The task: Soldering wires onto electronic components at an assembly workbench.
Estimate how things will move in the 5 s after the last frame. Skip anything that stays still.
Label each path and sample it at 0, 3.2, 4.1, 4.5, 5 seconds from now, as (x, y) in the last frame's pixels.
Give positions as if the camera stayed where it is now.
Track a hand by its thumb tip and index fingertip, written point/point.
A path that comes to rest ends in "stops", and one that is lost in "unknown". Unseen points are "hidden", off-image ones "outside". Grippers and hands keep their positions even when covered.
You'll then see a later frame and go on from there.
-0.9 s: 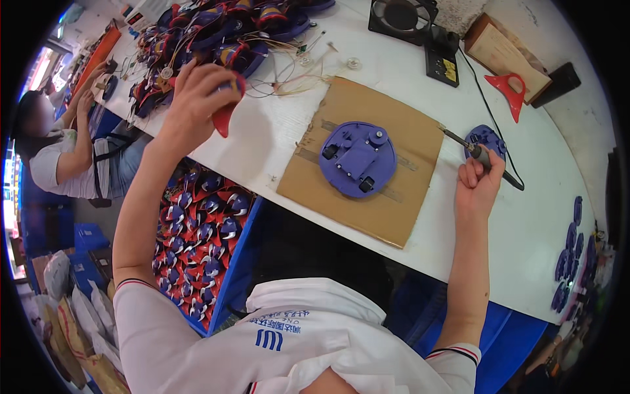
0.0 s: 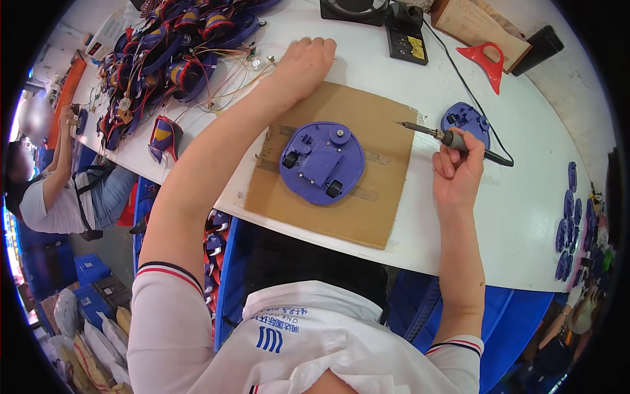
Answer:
soldering iron: (454, 140) (413, 151) (426, 148) (440, 144) (439, 142)
right hand: (468, 136)/(453, 131) (428, 138)/(411, 139) (441, 136)/(423, 136) (452, 136)/(437, 133) (452, 136)/(437, 132)

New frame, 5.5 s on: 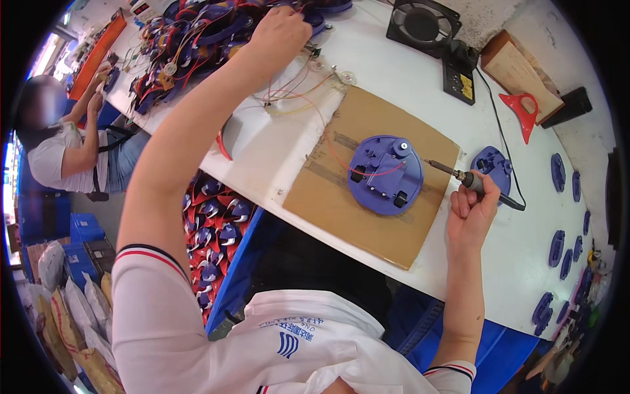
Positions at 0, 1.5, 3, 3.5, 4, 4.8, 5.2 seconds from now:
soldering iron: (474, 181) (439, 194) hidden (441, 193) stops
left hand: (301, 31)/(307, 25) (349, 198)/(351, 203) (354, 194)/(356, 202) stops
right hand: (486, 177)/(474, 171) (456, 184)/(442, 183) unknown

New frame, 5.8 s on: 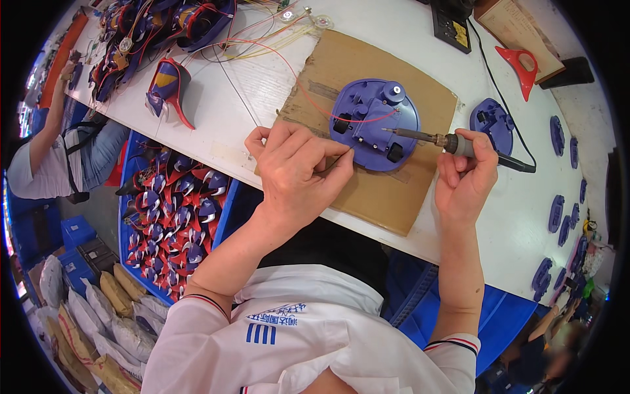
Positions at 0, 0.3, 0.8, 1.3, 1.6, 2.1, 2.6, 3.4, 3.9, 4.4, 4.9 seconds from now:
soldering iron: (459, 145) (477, 144) (490, 145) (491, 143) (488, 141) (483, 140) (479, 141) (474, 137) (466, 135) stops
purple wheeled toy base: (374, 125) (374, 125) (385, 126) (268, 69) (268, 69) (268, 69) (195, 92) (148, 81) (137, 84) (141, 82) (132, 75)
purple and red toy body with wires: (168, 86) (168, 86) (168, 86) (168, 86) (172, 80) (257, 63) (176, 94) (128, 73) (122, 75) (127, 68) (122, 61)
left hand: (339, 152)/(339, 159) (342, 159)/(339, 154) (382, 155)/(387, 92) (223, 69)/(213, 52) (181, 76)/(157, 78) (279, 78)/(244, 33) (220, 105)/(198, 73) (129, 97)/(148, 69) (211, 62)/(136, 45) (217, 38)/(159, 21) (191, 39)/(150, 26)
right hand: (480, 139)/(459, 130) (495, 141)/(476, 128) (506, 144)/(490, 131) (506, 142)/(494, 133) (503, 138)/(490, 130) (497, 136)/(484, 130) (495, 137)/(482, 132) (488, 132)/(476, 126) (483, 130)/(471, 127) unknown

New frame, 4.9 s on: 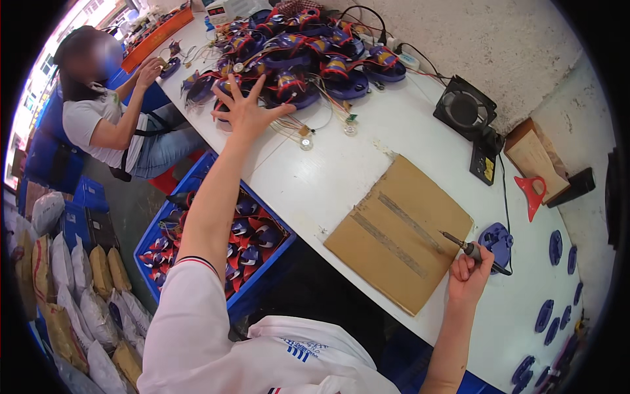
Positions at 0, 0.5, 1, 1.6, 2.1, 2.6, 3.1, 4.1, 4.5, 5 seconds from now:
soldering iron: (474, 251) (487, 244) (536, 246) (487, 251) (500, 250) (496, 251) (490, 253) (482, 248) (488, 251) (492, 253)
purple wheeled toy base: (495, 244) (495, 244) (489, 247) (406, 232) stops
purple and red toy body with wires: hidden hidden hidden hidden hidden (214, 179) (195, 188) (121, 127) (208, 35) (292, 124)
left hand: (293, 110)/(264, 78) (308, 128)/(293, 87) (481, 268)/(495, 221) (407, 263)/(404, 204) (165, 220)/(163, 220) (204, 175)/(203, 171) (202, 180)/(193, 176) (111, 115)/(116, 100) outside (285, 136)/(291, 119)
right hand: (484, 247)/(476, 244) (498, 241)/(490, 236) (545, 244)/(538, 240) (495, 250)/(488, 247) (502, 248)/(500, 255) (501, 246)/(496, 250) (498, 250)/(491, 247) (491, 245)/(484, 242) (497, 249)/(492, 245) (500, 252)/(494, 246)

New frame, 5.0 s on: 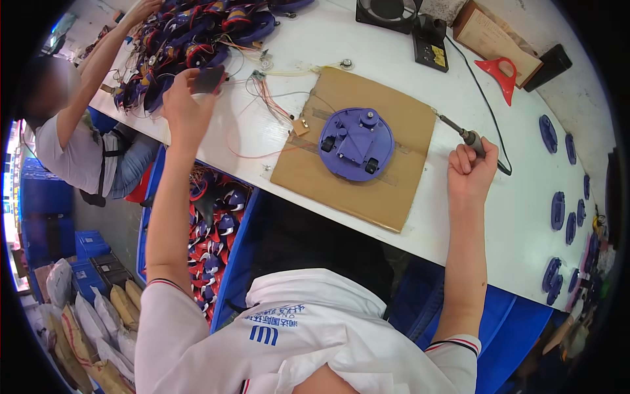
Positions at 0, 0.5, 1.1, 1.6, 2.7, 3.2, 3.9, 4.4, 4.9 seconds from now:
soldering iron: (474, 142) (462, 144) (457, 146) (423, 156) hidden hidden (423, 158) (429, 157) (444, 149)
purple and red toy body with wires: (205, 82) (199, 114) stops
left hand: (208, 96)/(206, 78) (344, 155)/(355, 135) (362, 163)/(367, 162) (322, 161)/(325, 153) (334, 172)/(332, 177) (335, 175)/(333, 180) (336, 172)/(334, 177) (331, 172)/(328, 173) (312, 173)/(312, 167)
right hand: (482, 139)/(473, 134) (476, 141)/(462, 133) (469, 140)/(455, 133) (439, 145)/(424, 145) unknown

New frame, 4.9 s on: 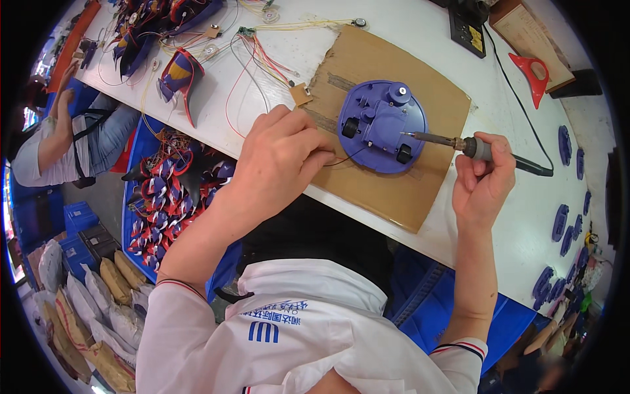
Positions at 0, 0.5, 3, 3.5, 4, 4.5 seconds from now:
soldering iron: (478, 149) (473, 135) (467, 135) (472, 136) (495, 142) (495, 139)
purple wheeled toy base: (383, 127) (383, 127) (383, 127) (383, 127) (387, 125) (289, 69)
left hand: (320, 154)/(321, 147) (335, 114)/(339, 114) (379, 116)/(385, 117) (380, 118)/(386, 115) (382, 133)/(375, 79) (201, 59)/(166, 46)
right hand: (499, 143)/(480, 133) (489, 132)/(473, 125) (486, 129)/(466, 124) (488, 130)/(471, 124) (505, 138)/(495, 133) (506, 136)/(496, 131)

